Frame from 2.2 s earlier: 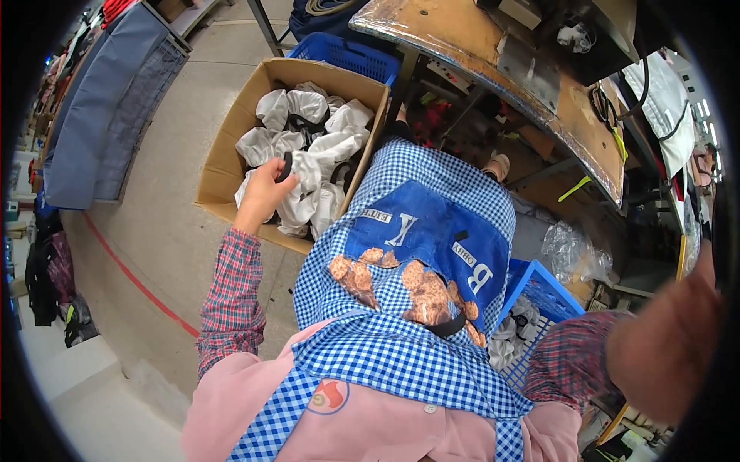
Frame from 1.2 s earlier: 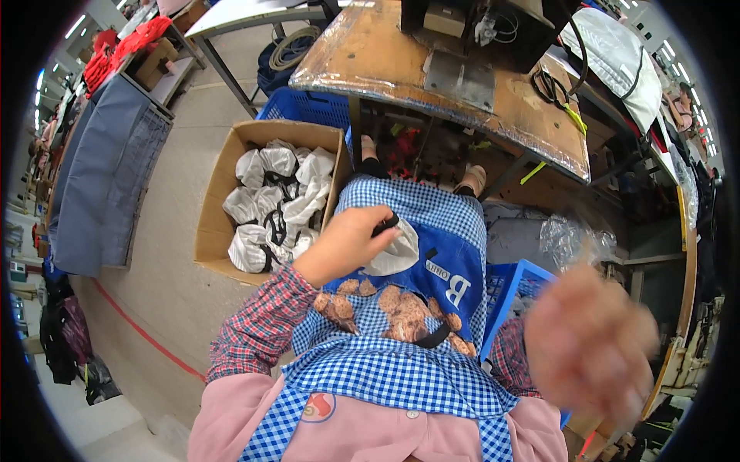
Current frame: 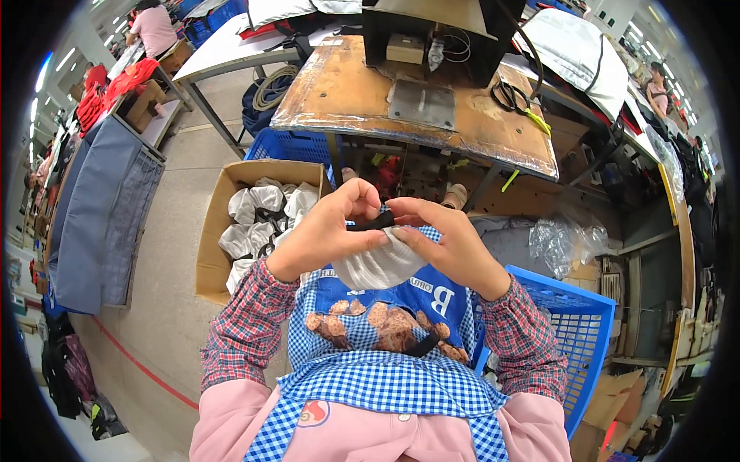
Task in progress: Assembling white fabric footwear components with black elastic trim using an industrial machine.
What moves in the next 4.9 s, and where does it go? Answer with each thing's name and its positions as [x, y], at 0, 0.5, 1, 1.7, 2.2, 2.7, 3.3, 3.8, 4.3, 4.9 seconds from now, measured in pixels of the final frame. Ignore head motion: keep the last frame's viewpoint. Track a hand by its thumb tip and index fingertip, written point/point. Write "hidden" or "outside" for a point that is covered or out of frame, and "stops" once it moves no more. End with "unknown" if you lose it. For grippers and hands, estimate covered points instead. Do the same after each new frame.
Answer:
white fabric shoe cover with black elastic trim: [377, 256] [382, 270] [373, 255] [386, 151] [385, 104] [385, 100] [386, 100] [383, 99] [384, 121] [394, 144]
left hand: [383, 240]/[376, 210] [396, 250]/[401, 217] [385, 228]/[390, 220] [396, 125]/[410, 126] [401, 80]/[405, 85] [402, 74]/[405, 81] [401, 74]/[405, 78] [397, 74]/[404, 73] [395, 98]/[408, 98] [404, 148]/[408, 119]
right hand: [403, 234]/[395, 200] [412, 239]/[402, 223] [423, 229]/[401, 208] [442, 128]/[444, 124] [438, 85]/[440, 87] [439, 80]/[439, 82] [439, 79]/[440, 82] [440, 77]/[439, 80] [432, 95]/[423, 101] [405, 131]/[396, 138]

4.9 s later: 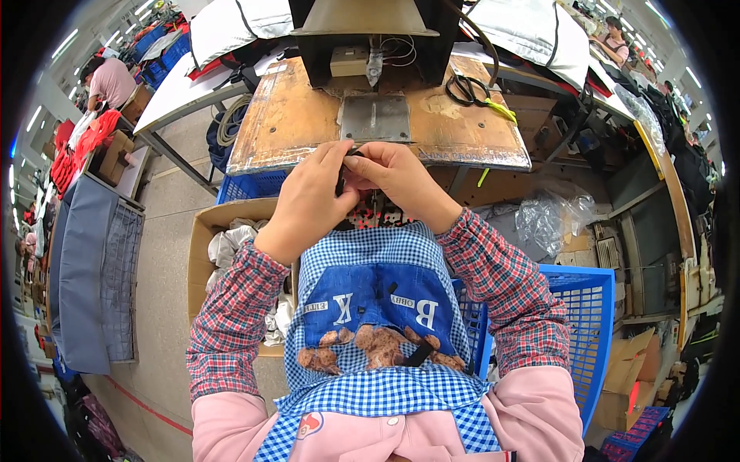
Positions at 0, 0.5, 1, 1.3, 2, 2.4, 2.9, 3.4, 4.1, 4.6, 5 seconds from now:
white fabric shoe cover with black elastic trim: [343, 176] [328, 219] [335, 154] [344, 140] [347, 135] [349, 134] [350, 133] [360, 183] [367, 213] [338, 176] [336, 152]
left hand: [354, 178]/[353, 146] [352, 176]/[351, 182] [354, 115]/[354, 117] [359, 97]/[362, 99] [359, 90]/[361, 92] [358, 89]/[361, 91] [358, 88]/[361, 91] [364, 131]/[376, 135] [385, 167]/[396, 171] [355, 133]/[362, 137] [357, 111]/[361, 112]
right hand: [353, 158]/[347, 166] [368, 166]/[365, 176] [374, 110]/[369, 118] [379, 96]/[375, 104] [382, 88]/[378, 97] [383, 87]/[376, 96] [383, 86]/[376, 95] [427, 181]/[422, 185] [412, 172]/[408, 174] [383, 138]/[378, 145] [377, 117]/[371, 124]

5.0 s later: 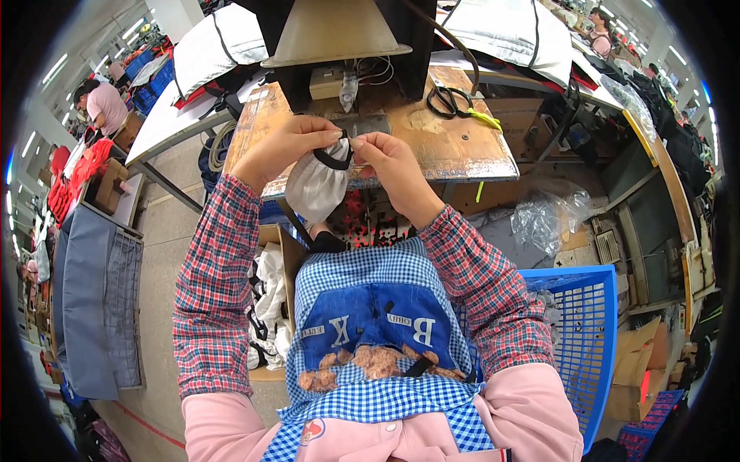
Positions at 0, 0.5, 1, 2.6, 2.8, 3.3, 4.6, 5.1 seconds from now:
white fabric shoe cover with black elastic trim: [318, 180] [317, 167] [319, 162] [317, 168] [316, 177] [309, 184] [308, 184] [312, 159]
left hand: [335, 138]/[340, 137] [332, 125]/[335, 127] [333, 118]/[336, 121] [329, 122]/[333, 125] [330, 136]/[334, 136] [328, 146]/[328, 143] [329, 151]/[328, 140] [336, 126]/[328, 126]
right hand: [356, 142]/[351, 149] [359, 130]/[353, 137] [356, 125]/[350, 128] [354, 126]/[348, 128] [349, 134]/[343, 136] [344, 146]/[340, 143] [352, 143]/[352, 137] [352, 122]/[349, 122]

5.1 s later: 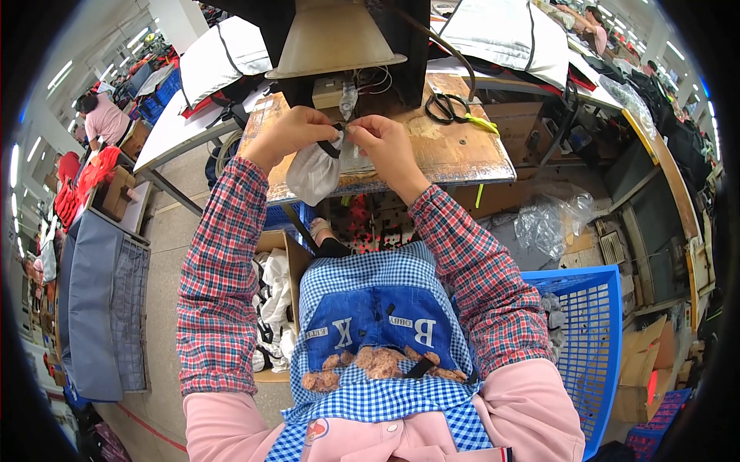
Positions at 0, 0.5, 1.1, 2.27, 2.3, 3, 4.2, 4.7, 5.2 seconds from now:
white fabric shoe cover with black elastic trim: [314, 165] [318, 162] [528, 308] hidden hidden hidden hidden hidden hidden
white fabric shoe cover with black elastic trim: hidden hidden hidden [340, 272] [343, 278] [345, 314] [346, 343] [334, 329] [330, 318]
left hand: [336, 133]/[329, 133] [336, 127]/[328, 131] [282, 246]/[284, 238] [317, 305]/[315, 296] [328, 311]/[324, 303] [342, 309]/[330, 302] [350, 331]/[356, 321] [346, 313]/[355, 296] [346, 298]/[361, 285]
right hand: [351, 129]/[350, 129] [358, 122]/[353, 121] [523, 304]/[523, 280] [352, 255]/[343, 255] [357, 255]/[347, 254] [362, 297]/[351, 289] [360, 318]/[347, 306] [360, 295]/[352, 284] [376, 283]/[354, 271]

